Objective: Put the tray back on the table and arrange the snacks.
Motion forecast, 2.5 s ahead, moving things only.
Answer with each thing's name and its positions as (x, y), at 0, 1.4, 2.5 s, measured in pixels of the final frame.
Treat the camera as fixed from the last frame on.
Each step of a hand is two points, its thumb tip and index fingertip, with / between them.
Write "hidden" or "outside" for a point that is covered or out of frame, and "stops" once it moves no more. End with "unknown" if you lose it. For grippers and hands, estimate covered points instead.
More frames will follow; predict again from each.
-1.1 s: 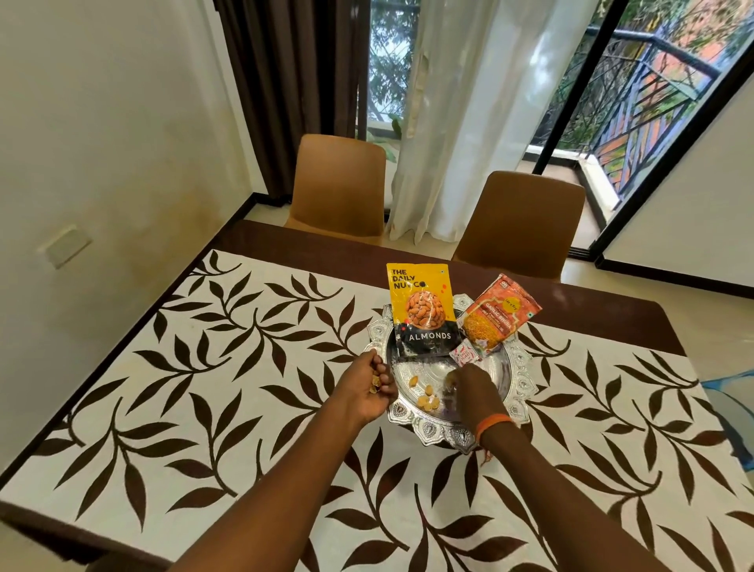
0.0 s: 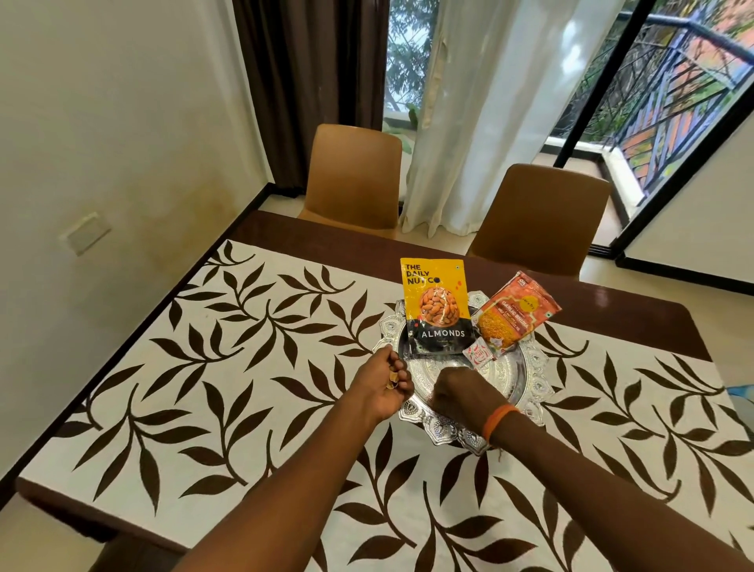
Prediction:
handful of pale food scraps: (429, 392) (400, 359) (411, 379)
left hand: (394, 350)/(397, 359) (407, 346)/(404, 344) (422, 354)/(436, 358)
right hand: (439, 393)/(441, 395) (469, 385)/(452, 366) (417, 373)/(409, 363)

